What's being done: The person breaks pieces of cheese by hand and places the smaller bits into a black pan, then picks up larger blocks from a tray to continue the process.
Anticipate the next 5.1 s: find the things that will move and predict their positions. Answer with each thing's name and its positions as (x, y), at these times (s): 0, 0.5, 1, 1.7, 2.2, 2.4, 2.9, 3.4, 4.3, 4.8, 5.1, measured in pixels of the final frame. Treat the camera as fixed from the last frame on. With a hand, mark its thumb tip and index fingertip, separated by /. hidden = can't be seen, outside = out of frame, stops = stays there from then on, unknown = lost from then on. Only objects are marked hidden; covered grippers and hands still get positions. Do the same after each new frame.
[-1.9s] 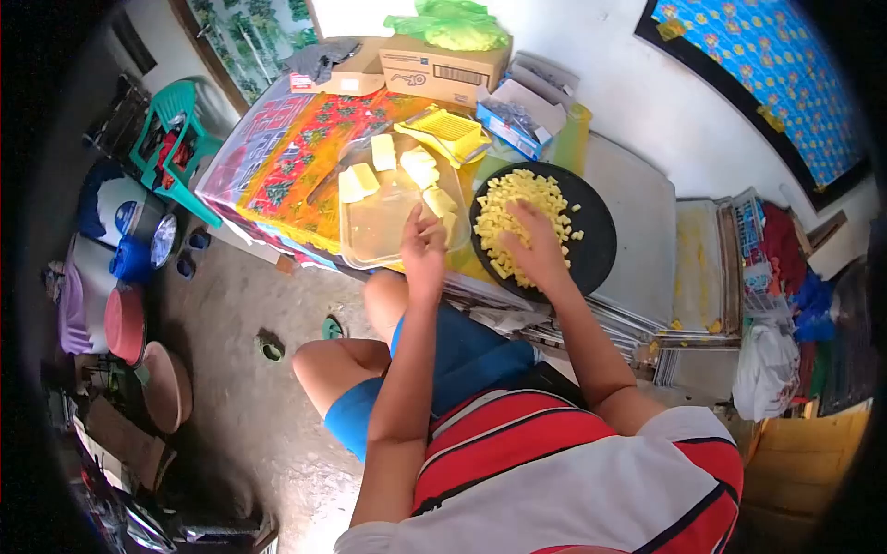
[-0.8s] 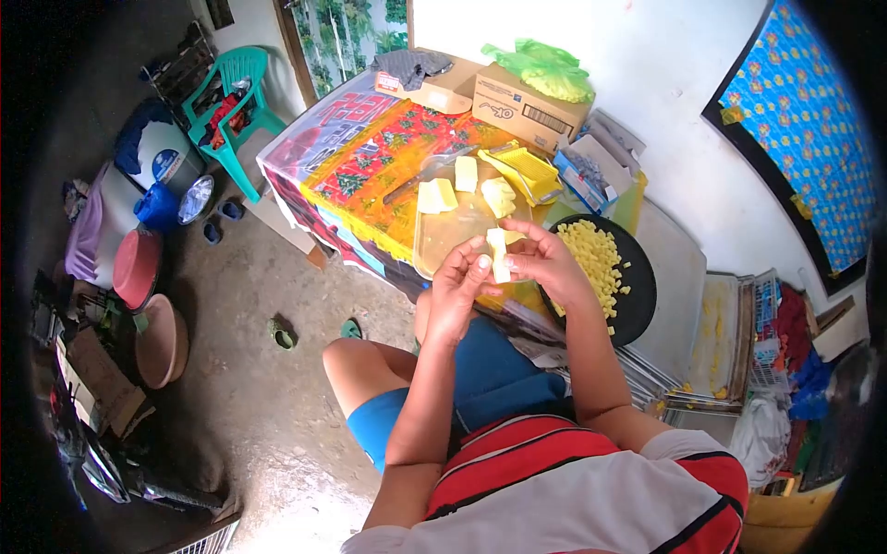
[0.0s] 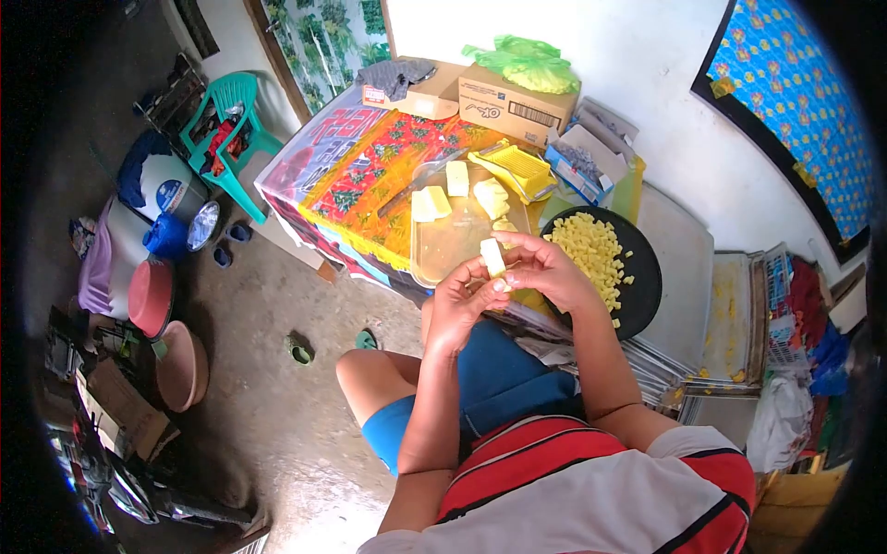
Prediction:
pale yellow cheese slab: (493, 260) (500, 270) (498, 276) (507, 275) (511, 271) (512, 265) (506, 263) (499, 264) stops
right hand: (509, 278)/(494, 237) (514, 285)/(497, 245) (512, 284)/(497, 245) (517, 273)/(505, 241) (520, 264)/(499, 250) (517, 261)/(504, 237) (517, 276)/(506, 234) (513, 281)/(504, 237) (511, 277)/(504, 232) (512, 278)/(502, 233) (511, 270)/(504, 233)

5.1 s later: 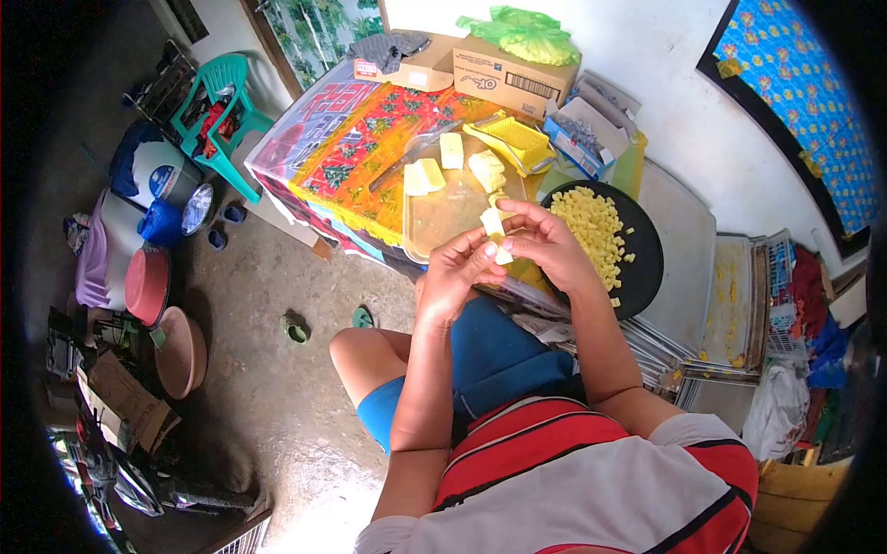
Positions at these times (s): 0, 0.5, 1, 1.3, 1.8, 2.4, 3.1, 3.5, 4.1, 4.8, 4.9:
pale yellow cheese slab: (495, 233) (502, 249) (507, 253) (504, 239) (499, 216) (489, 212) (493, 230) (498, 233) stops
left hand: (493, 249)/(495, 229) (491, 247)/(496, 239) (494, 246)/(498, 241) (487, 234)/(494, 231) (474, 232)/(458, 218) (492, 225)/(490, 219) (487, 228)/(489, 231) (492, 227)/(496, 232) (493, 226)/(498, 229) (494, 238)/(498, 223) (494, 237)/(498, 222)
right hand: (507, 245)/(499, 206) (505, 242)/(496, 218) (506, 240)/(495, 226) (508, 228)/(497, 213) (506, 206)/(499, 199) (500, 210)/(496, 192) (500, 221)/(492, 202) (505, 229)/(498, 199) stops

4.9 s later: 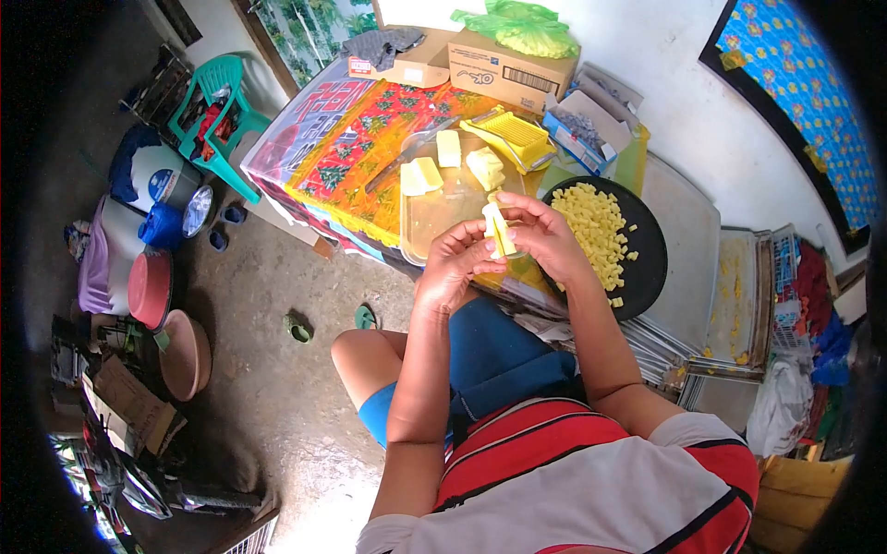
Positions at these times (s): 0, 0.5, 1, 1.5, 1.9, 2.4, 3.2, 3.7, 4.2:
pale yellow cheese slab: (498, 230) (495, 237) (520, 216) (582, 243) (609, 260) (625, 251) stops
left hand: (491, 241)/(496, 225) (482, 219)/(490, 220) (452, 210)/(460, 213) (470, 220)/(453, 209) (601, 259)/(600, 257) (590, 250)/(589, 240) (614, 248)/(612, 248) (603, 251)/(597, 245) (617, 248)/(611, 244)
right hand: (508, 235)/(498, 199) (508, 238)/(495, 207) (525, 214)/(512, 199) (583, 253)/(582, 234) (610, 270)/(609, 254) (628, 256)/(624, 241) (624, 257)/(622, 247) (627, 256)/(624, 246) (632, 255)/(630, 246)

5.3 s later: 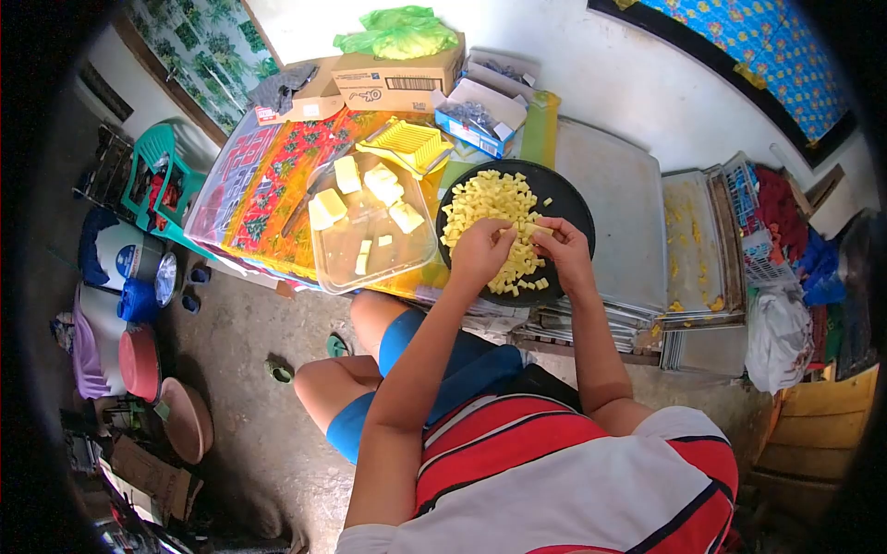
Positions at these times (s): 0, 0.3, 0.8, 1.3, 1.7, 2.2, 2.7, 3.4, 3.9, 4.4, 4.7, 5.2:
left hand: (514, 235)/(506, 224) (522, 233)/(520, 226) (515, 240)/(511, 225) (518, 234)/(513, 228) (516, 238)/(513, 231) (514, 239)/(510, 226) (520, 235)/(521, 233) (514, 246)/(510, 234) (521, 236)/(519, 231) (515, 255)/(511, 243) (508, 253)/(505, 232) (393, 248)/(377, 233)
right hand: (537, 233)/(538, 223) (533, 234)/(531, 222) (540, 230)/(537, 218) (532, 233)/(532, 222) (537, 233)/(535, 221) (541, 233)/(541, 223) (537, 238)/(536, 227) (541, 232)/(542, 222) (534, 236)/(535, 225) (540, 231)/(539, 222) (534, 232)/(535, 224) (432, 244)/(429, 228)

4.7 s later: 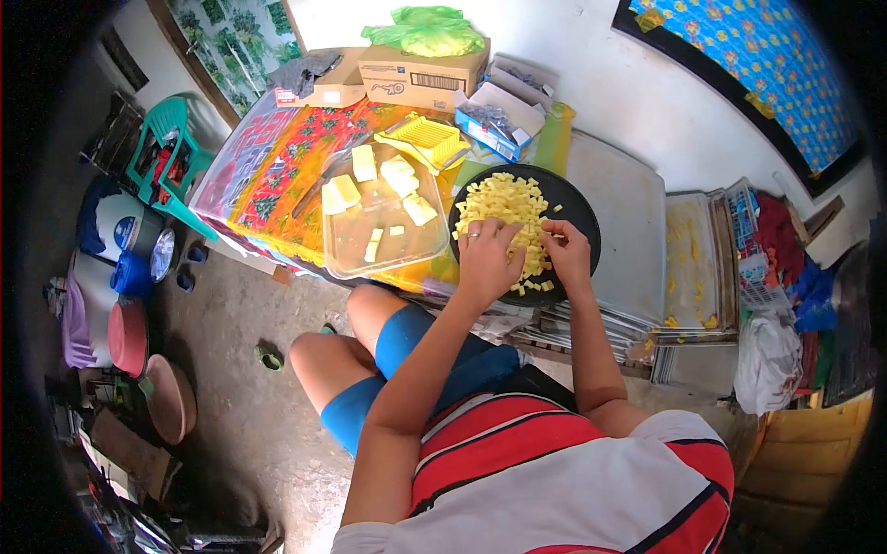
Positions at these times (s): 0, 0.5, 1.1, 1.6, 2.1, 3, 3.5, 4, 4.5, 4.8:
small yellow cheese strip: (371, 249) (370, 248) (368, 247) (365, 234) (384, 245) (404, 241) (409, 244) (404, 238) (416, 234) (416, 239)
left hand: (521, 251)/(520, 230) (408, 237)/(394, 220) (374, 254)/(358, 248) (358, 235)/(367, 230) (364, 240)/(389, 238) (393, 251)/(401, 237) (398, 247)/(407, 238) (392, 240)/(410, 233) (409, 241)/(416, 226) (404, 236)/(421, 236)
right hand: (545, 235)/(546, 227) (450, 235)/(449, 218) (393, 245)/(392, 230) (385, 229)/(384, 215) (399, 250)/(390, 228) (414, 251)/(407, 232) (420, 249)/(411, 233) (438, 223)/(428, 208) (427, 245)/(428, 227) (432, 244)/(425, 227)

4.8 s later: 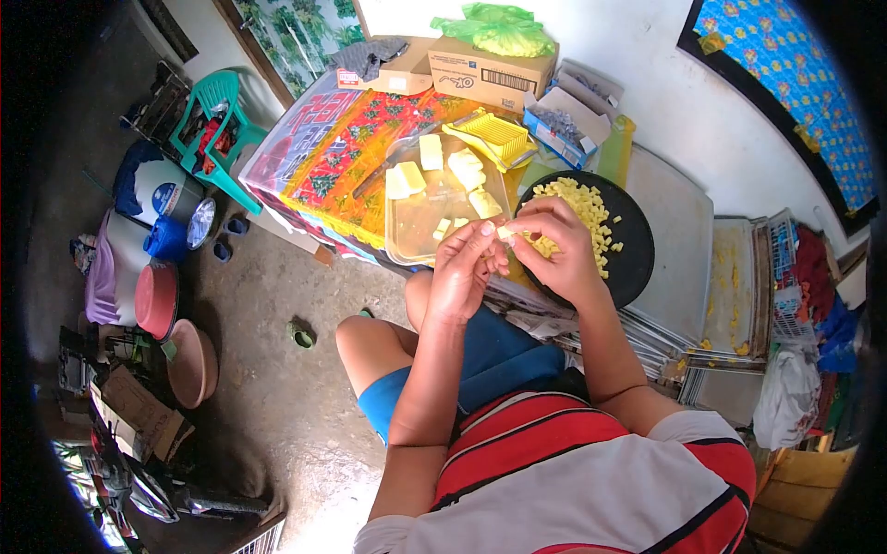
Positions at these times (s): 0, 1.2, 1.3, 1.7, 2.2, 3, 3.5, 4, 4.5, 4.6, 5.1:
small yellow cheese strip: (503, 233) (575, 235) (586, 238) (604, 240) (599, 239) (584, 247) (585, 247) (587, 250) (577, 246) stops
left hand: (489, 228)/(504, 230) (571, 232)/(573, 249) (582, 236)/(583, 254) (572, 235)/(575, 246) (560, 236)/(562, 245) (579, 253)/(579, 243) (578, 252)/(582, 251) (580, 248)/(583, 261) (571, 249)/(573, 249) stops
right hand: (516, 240)/(513, 222) (581, 241)/(576, 232) (590, 244)/(585, 237) (606, 245)/(602, 238) (605, 245)/(601, 231) (587, 260)/(588, 242) (589, 259)/(588, 244) (596, 257)/(594, 242) (583, 258)/(585, 246) (582, 257)/(583, 246) (582, 252)/(578, 247)

